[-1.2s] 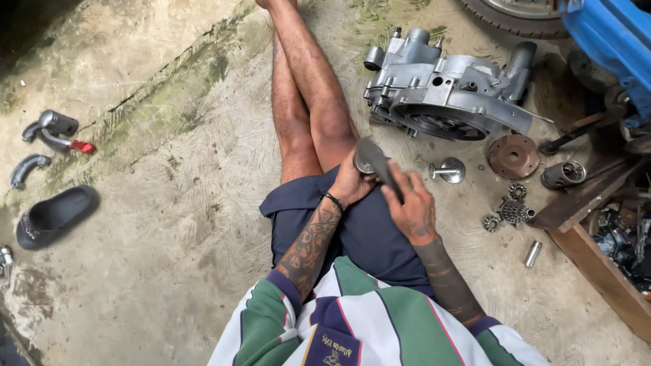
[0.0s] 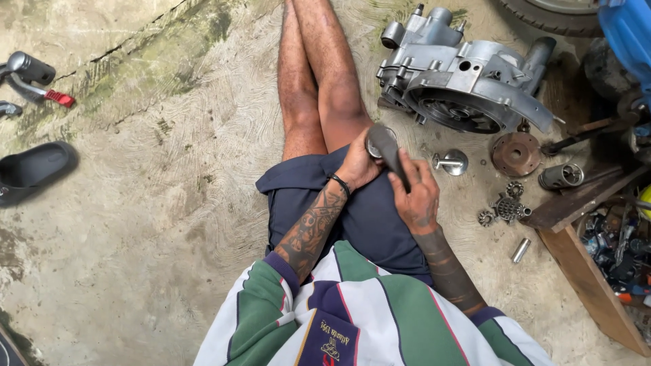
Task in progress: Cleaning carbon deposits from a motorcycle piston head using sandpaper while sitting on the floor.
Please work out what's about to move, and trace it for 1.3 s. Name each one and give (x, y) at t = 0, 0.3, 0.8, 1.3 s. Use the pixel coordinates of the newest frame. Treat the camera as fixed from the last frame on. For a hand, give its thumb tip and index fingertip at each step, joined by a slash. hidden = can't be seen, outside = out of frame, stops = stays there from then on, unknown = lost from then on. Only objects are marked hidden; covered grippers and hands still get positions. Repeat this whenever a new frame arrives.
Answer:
dark folded sandpaper strip: (391, 154) (388, 154) (400, 147) (409, 145)
left hand: (376, 122)/(381, 136) (380, 125)/(385, 142) (378, 125)/(387, 145) (383, 126)/(388, 148)
right hand: (388, 175)/(398, 150) (393, 171)/(399, 147) (402, 167)/(408, 143) (408, 166)/(413, 143)

